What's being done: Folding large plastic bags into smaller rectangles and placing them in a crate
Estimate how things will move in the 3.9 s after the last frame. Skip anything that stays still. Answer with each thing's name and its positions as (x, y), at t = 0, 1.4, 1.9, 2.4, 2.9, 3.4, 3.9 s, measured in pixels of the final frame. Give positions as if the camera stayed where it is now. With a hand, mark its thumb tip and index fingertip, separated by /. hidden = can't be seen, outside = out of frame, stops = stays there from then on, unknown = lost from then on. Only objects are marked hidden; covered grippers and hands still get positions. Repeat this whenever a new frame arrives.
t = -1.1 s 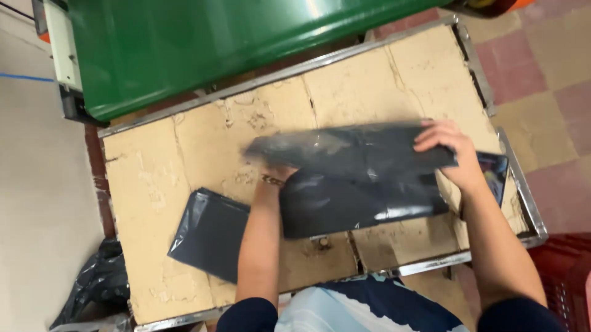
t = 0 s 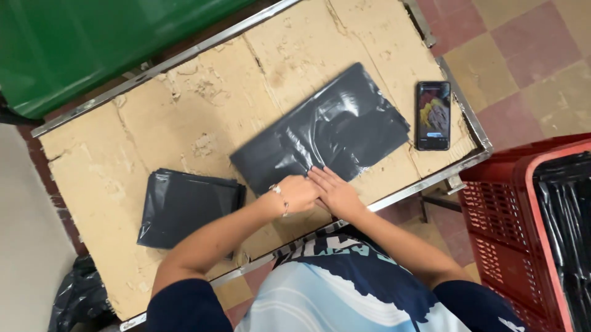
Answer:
black plastic bag: (323, 134) (341, 163) (196, 201) (193, 201) hidden hidden hidden
stack of folded black plastic bags: (189, 208) (189, 208) (189, 208) (189, 208) (241, 221) (581, 288) outside
left hand: (314, 200)/(309, 198) (293, 199)/(280, 190) (147, 199)/(139, 205) (175, 200)/(143, 192) (232, 224)/(234, 208) (544, 276)/(544, 246) (572, 305)/(562, 310)
right hand: (311, 198)/(309, 182) (351, 166)/(349, 153) (232, 199)/(236, 192) (211, 270)/(189, 253) (257, 225)/(255, 173) outside outside

